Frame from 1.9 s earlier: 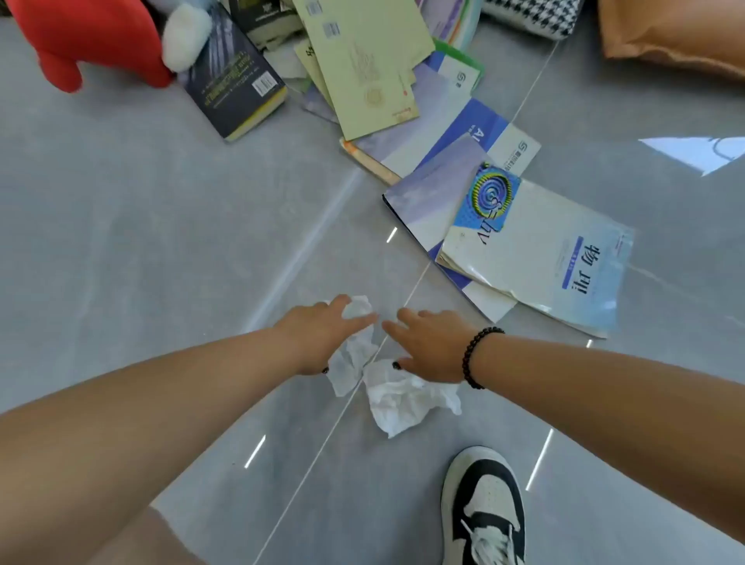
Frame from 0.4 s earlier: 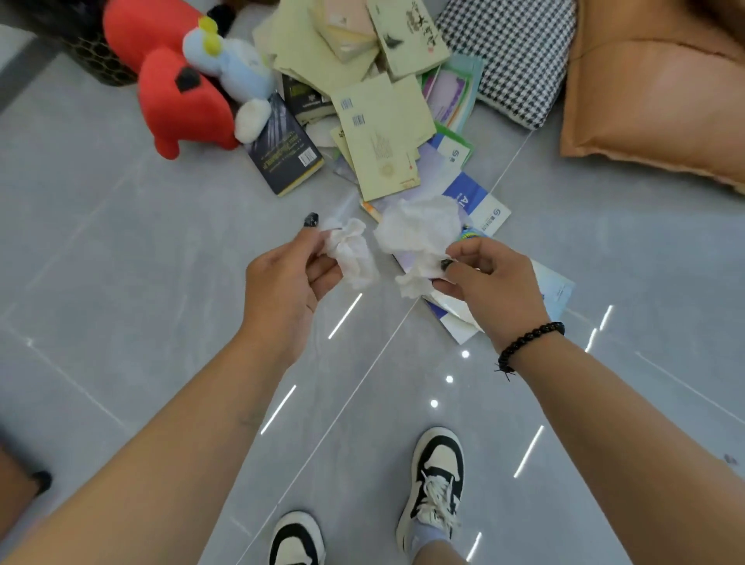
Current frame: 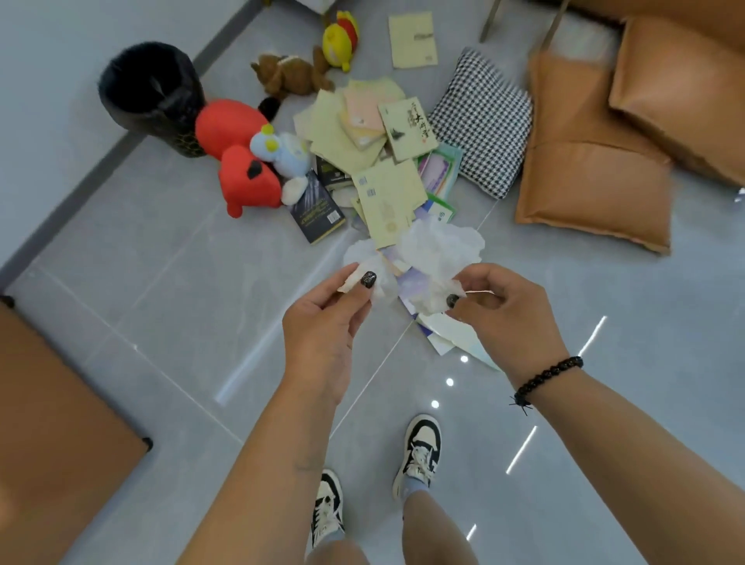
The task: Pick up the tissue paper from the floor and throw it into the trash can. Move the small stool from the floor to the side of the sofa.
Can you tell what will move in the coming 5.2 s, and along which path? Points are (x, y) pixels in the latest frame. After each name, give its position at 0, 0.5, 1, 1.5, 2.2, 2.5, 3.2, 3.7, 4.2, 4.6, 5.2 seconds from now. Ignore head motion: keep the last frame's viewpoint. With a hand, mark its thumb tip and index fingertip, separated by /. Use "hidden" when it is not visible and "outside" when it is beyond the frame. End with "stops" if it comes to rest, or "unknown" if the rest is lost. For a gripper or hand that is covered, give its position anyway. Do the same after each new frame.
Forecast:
small crumpled white tissue: (368, 266) (267, 228) (160, 167) (112, 68) (128, 84) (157, 117) (176, 118) (176, 118) (176, 118) (176, 118) hidden
large crumpled white tissue: (438, 259) (309, 158) (59, 5) outside outside (140, 40) (162, 94) (177, 98) stops
left hand: (368, 288)/(361, 267) (151, 173)/(162, 199) outside outside outside (99, 41)/(101, 44) (102, 68)/(102, 61) (122, 20)/(124, 17) (166, 17)/(169, 17) (202, 1)/outside (264, 9)/outside
right hand: (454, 300)/(450, 281) (302, 172)/(303, 123) (38, 6)/outside outside outside (118, 4)/(112, 3) (137, 60)/(144, 63) outside outside outside (309, 11)/outside

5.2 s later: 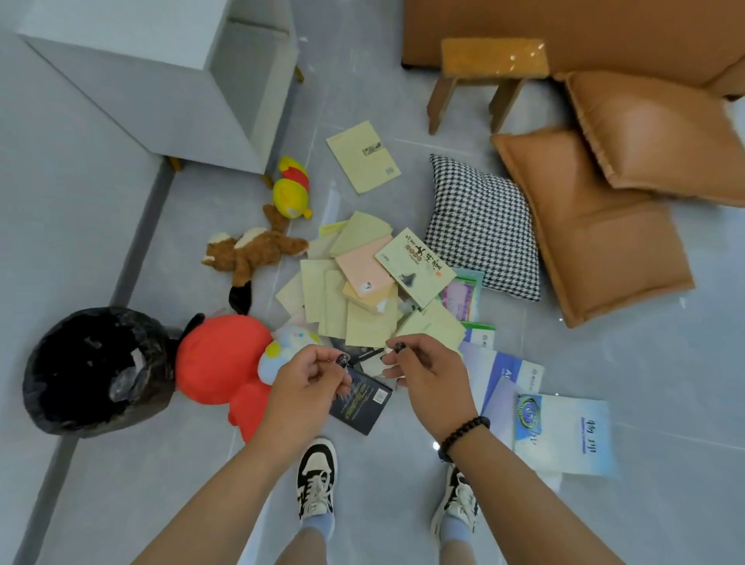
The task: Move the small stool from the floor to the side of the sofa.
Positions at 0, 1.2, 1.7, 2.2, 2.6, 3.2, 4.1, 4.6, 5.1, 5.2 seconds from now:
white open-front cabinet: (175, 70) (175, 70) (175, 70) (175, 70) (175, 70) (175, 70) (175, 70) (175, 56) (190, 49) (192, 38)
left hand: (335, 366)/(345, 360) (502, 301)/(510, 292) (480, 193)/(491, 180) (536, 24)/(544, 11) outside outside outside (204, 23)/(209, 40) (227, 14)/(227, 16) (227, 7)/(227, 11)
right hand: (403, 351)/(387, 349) (565, 279)/(550, 279) (540, 195)/(526, 191) outside outside outside outside outside outside outside

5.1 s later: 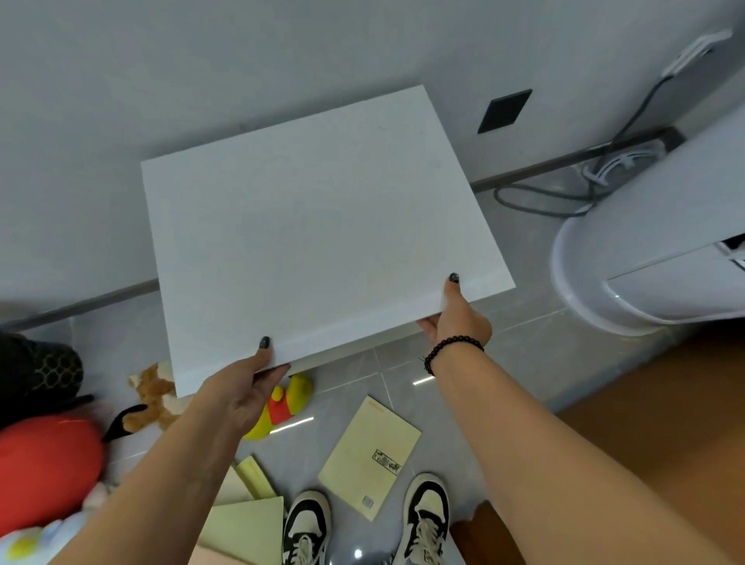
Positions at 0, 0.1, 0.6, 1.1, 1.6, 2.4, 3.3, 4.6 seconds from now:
white open-front cabinet: (324, 239) (336, 232) (345, 220) (323, 220) stops
pale yellow notebook: (369, 457) (369, 457) (369, 457) (369, 457) (369, 457) (369, 457) (369, 457) (311, 435)
small wooden stool: (483, 539) (483, 539) (483, 539) (483, 539) (483, 539) outside (481, 559) (482, 547)
left hand: (274, 345)/(269, 350) (286, 337)/(279, 341) (308, 321)/(303, 327) (356, 418)/(347, 405) (412, 500)/(401, 477) (502, 556)/(506, 546) (400, 490)/(405, 488) (307, 432)/(295, 419)
right hand: (444, 276)/(432, 298) (458, 271)/(447, 294) (469, 248)/(458, 270) (463, 423)/(457, 431) (473, 504)/(482, 496) outside/(551, 564) outside/(396, 530) (304, 439)/(326, 439)

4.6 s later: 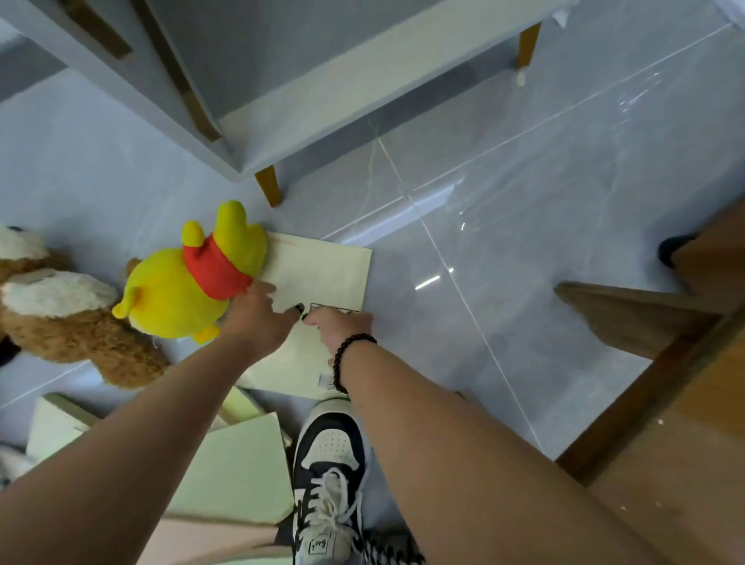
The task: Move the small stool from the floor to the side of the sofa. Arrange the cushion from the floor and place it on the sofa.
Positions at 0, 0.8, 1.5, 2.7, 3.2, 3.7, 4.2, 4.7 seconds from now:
small wooden stool: (681, 437) (660, 434) (665, 473) (729, 459) stops
left hand: (296, 308)/(272, 293) outside outside outside unknown
right hand: (290, 316)/(333, 318) outside outside outside unknown

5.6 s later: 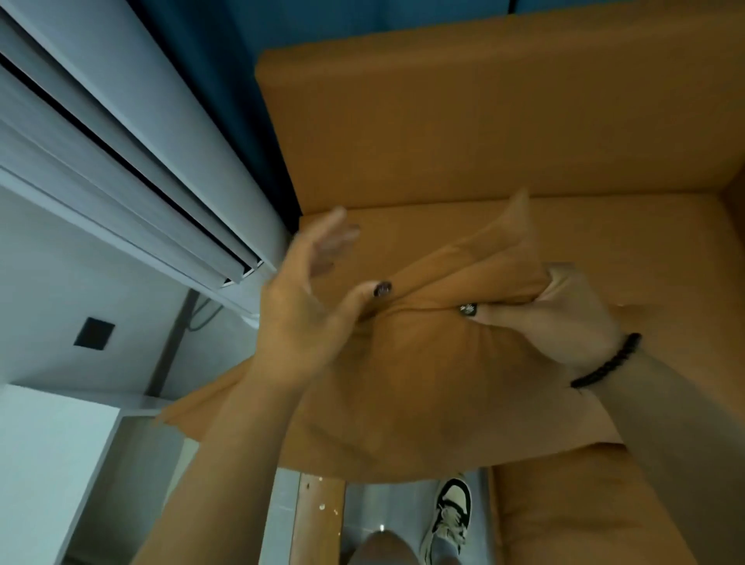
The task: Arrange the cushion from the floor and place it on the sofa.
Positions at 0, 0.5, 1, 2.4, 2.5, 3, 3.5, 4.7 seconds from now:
tan leather cushion: (425, 379) (465, 288) (364, 118) (416, 179) (406, 148) (429, 75) (402, 68) (369, 135)
left hand: (391, 289)/(348, 210) (327, 288)/(325, 243) (308, 102)/(290, 75) (389, 130)/(384, 127) (371, 95)/(366, 82) (316, 65)/(321, 126) (298, 49)/(290, 38) (453, 281)/(459, 281)

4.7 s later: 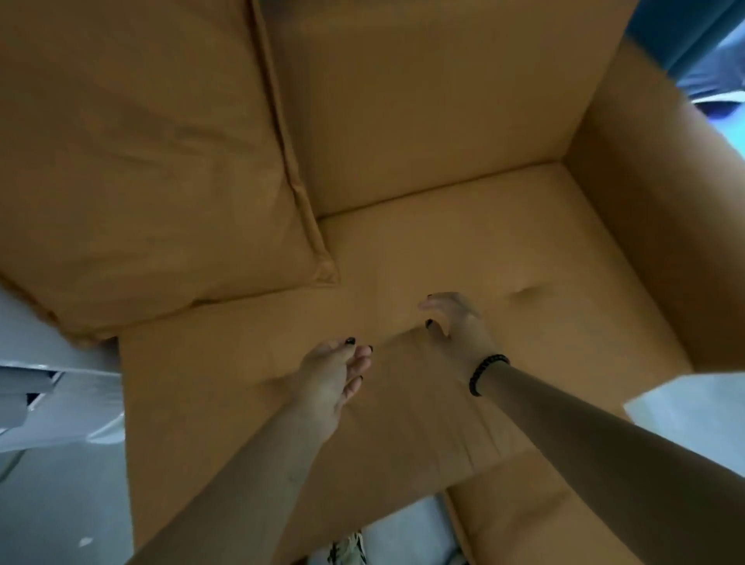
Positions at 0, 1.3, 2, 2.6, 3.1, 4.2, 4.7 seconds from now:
tan leather cushion: (524, 518) (524, 518) (548, 498) (643, 548) outside outside (629, 175)
left hand: (349, 344)/(356, 341) outside outside outside outside unknown
right hand: (432, 318)/(417, 307) outside outside outside outside unknown

